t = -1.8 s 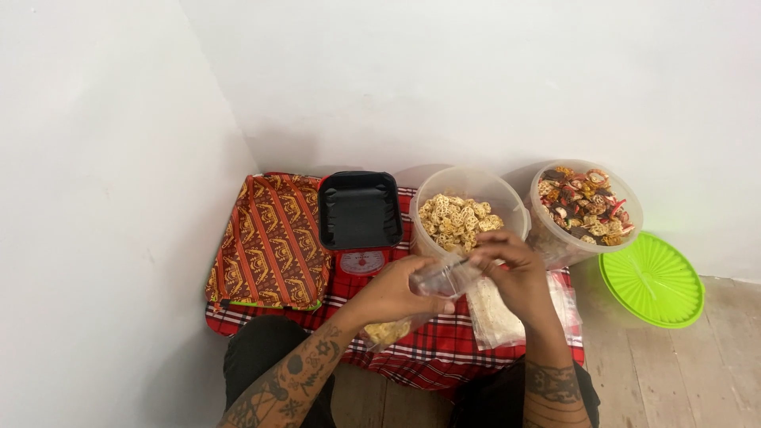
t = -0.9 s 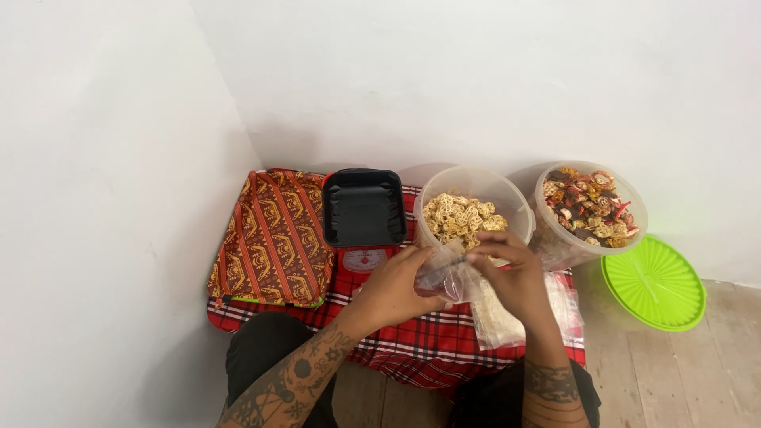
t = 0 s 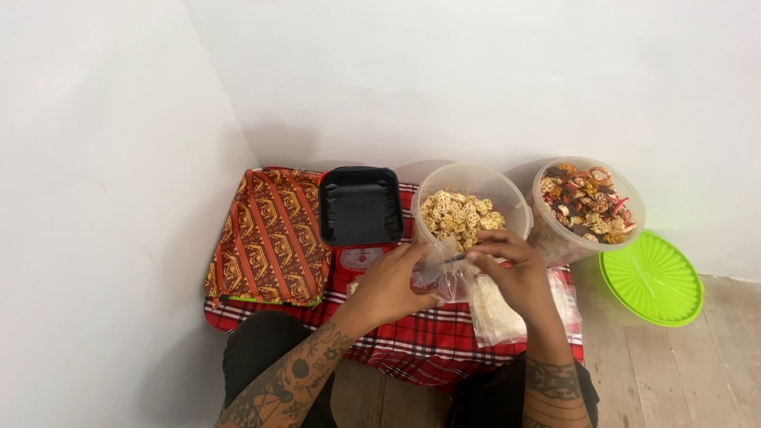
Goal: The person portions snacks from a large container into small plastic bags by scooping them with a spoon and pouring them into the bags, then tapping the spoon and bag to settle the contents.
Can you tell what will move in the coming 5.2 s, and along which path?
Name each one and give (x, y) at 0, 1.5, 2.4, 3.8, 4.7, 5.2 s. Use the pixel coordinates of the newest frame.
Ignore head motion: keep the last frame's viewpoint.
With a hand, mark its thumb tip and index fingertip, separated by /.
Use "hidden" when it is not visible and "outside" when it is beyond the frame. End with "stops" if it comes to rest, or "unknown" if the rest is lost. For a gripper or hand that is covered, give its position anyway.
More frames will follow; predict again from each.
metal spoon: (449, 262) (439, 270) (436, 278) (435, 274) (447, 257) (447, 261)
right hand: (466, 262)/(468, 249) (456, 262)/(457, 252) (452, 277)/(446, 268) (453, 276)/(447, 272) (465, 248)/(464, 243) (462, 255)/(462, 247)

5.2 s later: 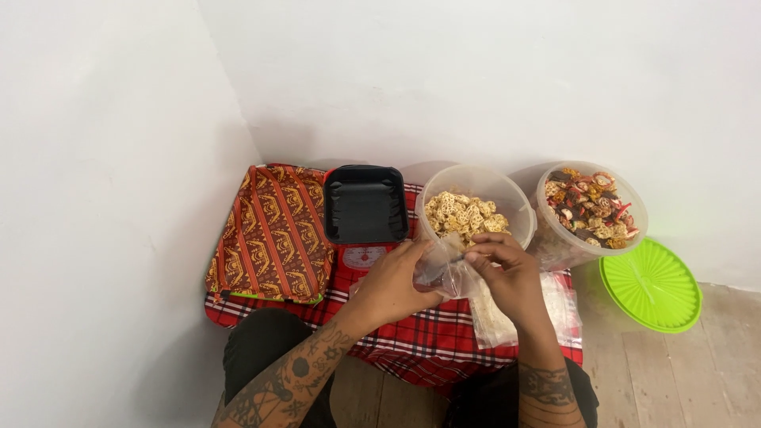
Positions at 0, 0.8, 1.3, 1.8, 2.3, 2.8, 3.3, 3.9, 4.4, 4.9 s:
small clear plastic snack bag: (439, 272) (418, 312) (404, 265) (399, 260) (399, 267) (399, 270) (400, 268) (412, 249) (422, 251) (423, 254)
metal spoon: (451, 264) (454, 274) (529, 221) (477, 238) (475, 236) (463, 234) (463, 236) (497, 226) (482, 230) (484, 237)
left hand: (440, 299)/(431, 244) (448, 306)/(448, 279) (409, 227)/(424, 235) (408, 223)/(416, 219) (427, 247)/(412, 222) (431, 251)/(412, 224) (435, 257)/(414, 226) (432, 270)/(405, 222) (432, 279)/(411, 227) (429, 281)/(410, 231)
right hand: (467, 258)/(467, 251) (476, 255)/(475, 254) (590, 231)/(585, 231) (502, 235)/(498, 233) (494, 234)/(490, 226) (481, 239)/(476, 235) (477, 240)/(475, 233) (550, 231)/(543, 223) (506, 233)/(503, 230) (523, 237)/(516, 236)

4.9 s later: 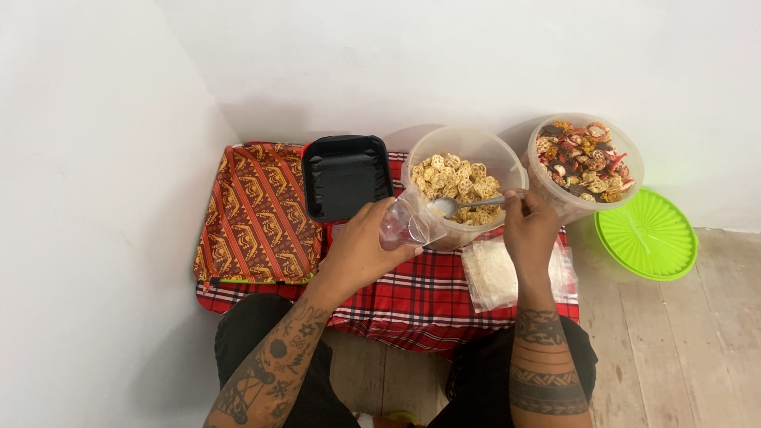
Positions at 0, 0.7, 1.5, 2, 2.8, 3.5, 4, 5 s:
small clear plastic snack bag: (405, 226) (406, 228) (411, 229) (414, 240) stops
metal spoon: (471, 203) (483, 206) (434, 223) (427, 232) (425, 242) (425, 243) (425, 244) (425, 237)
left hand: (413, 254)/(391, 203) (413, 256)/(390, 205) (422, 266)/(403, 212) (420, 273)/(405, 216) stops
right hand: (510, 200)/(503, 200) (531, 198)/(524, 197) (456, 216)/(456, 209) (444, 226)/(443, 218) (437, 234)/(436, 227) (442, 231)/(435, 225) (439, 231)/(437, 223) (440, 226)/(438, 218)

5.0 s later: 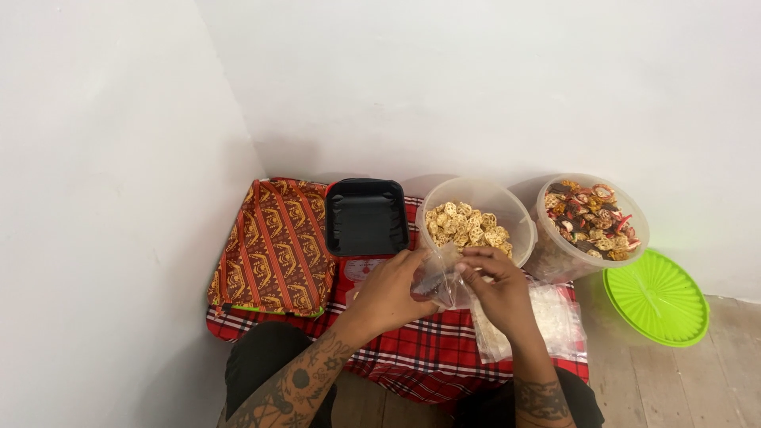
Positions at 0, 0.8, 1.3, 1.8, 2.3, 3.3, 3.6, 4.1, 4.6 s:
metal spoon: (444, 277) (449, 274) (454, 269) (456, 267) (454, 271) (443, 281) (452, 270) (449, 273) (448, 275)
right hand: (458, 268)/(457, 260) (464, 268)/(461, 262) (470, 262)/(467, 255) (474, 258)/(471, 253) (468, 265)/(468, 257) (451, 285)/(446, 275) (466, 271)/(465, 264) (461, 273)/(461, 264) (461, 271)/(458, 262)

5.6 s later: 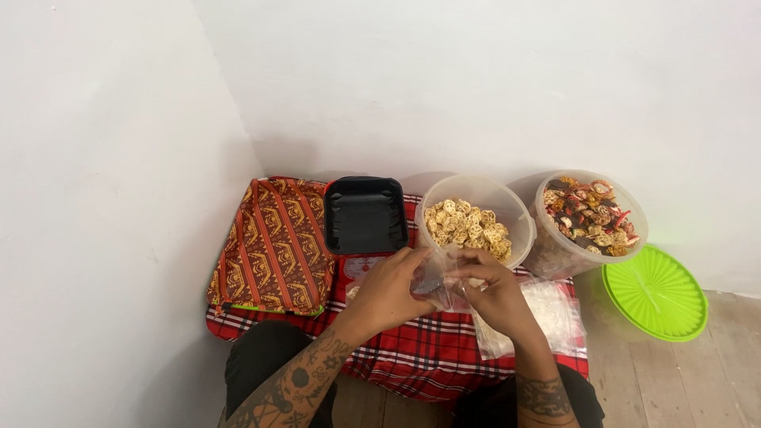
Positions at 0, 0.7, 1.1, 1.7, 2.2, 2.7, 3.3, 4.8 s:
small clear plastic snack bag: (435, 282) (438, 280) (437, 279) (415, 308) (433, 273) stops
metal spoon: (438, 282) (447, 275) (446, 276) (440, 280) (519, 243) (480, 235) (492, 238) (471, 221)
left hand: (434, 308)/(430, 251) (436, 308)/(431, 251) (436, 312)/(432, 255) (452, 321)/(445, 273) (443, 306)/(433, 252) (440, 302)/(430, 249) (440, 301)/(427, 249) (435, 304)/(422, 255)
right hand: (452, 283)/(446, 272) (462, 276)/(457, 269) (460, 277)/(456, 269) (464, 272)/(459, 266) (591, 238)/(587, 237) (501, 224)/(497, 226) (538, 230)/(529, 231) (503, 229)/(498, 220)

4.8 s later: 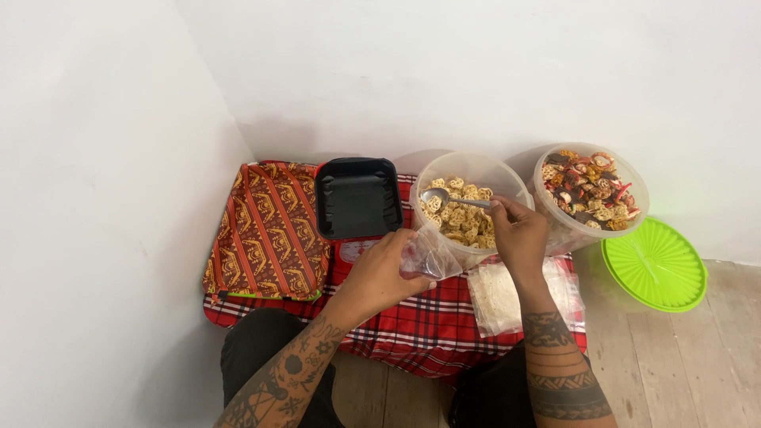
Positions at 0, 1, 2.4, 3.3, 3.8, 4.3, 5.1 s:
metal spoon: (464, 201) (470, 208) (435, 255) (433, 249) (437, 244) stops
right hand: (496, 207)/(491, 199) (511, 203)/(504, 197) (447, 254)/(445, 244) (444, 250)/(444, 239) (446, 242)/(447, 234) stops

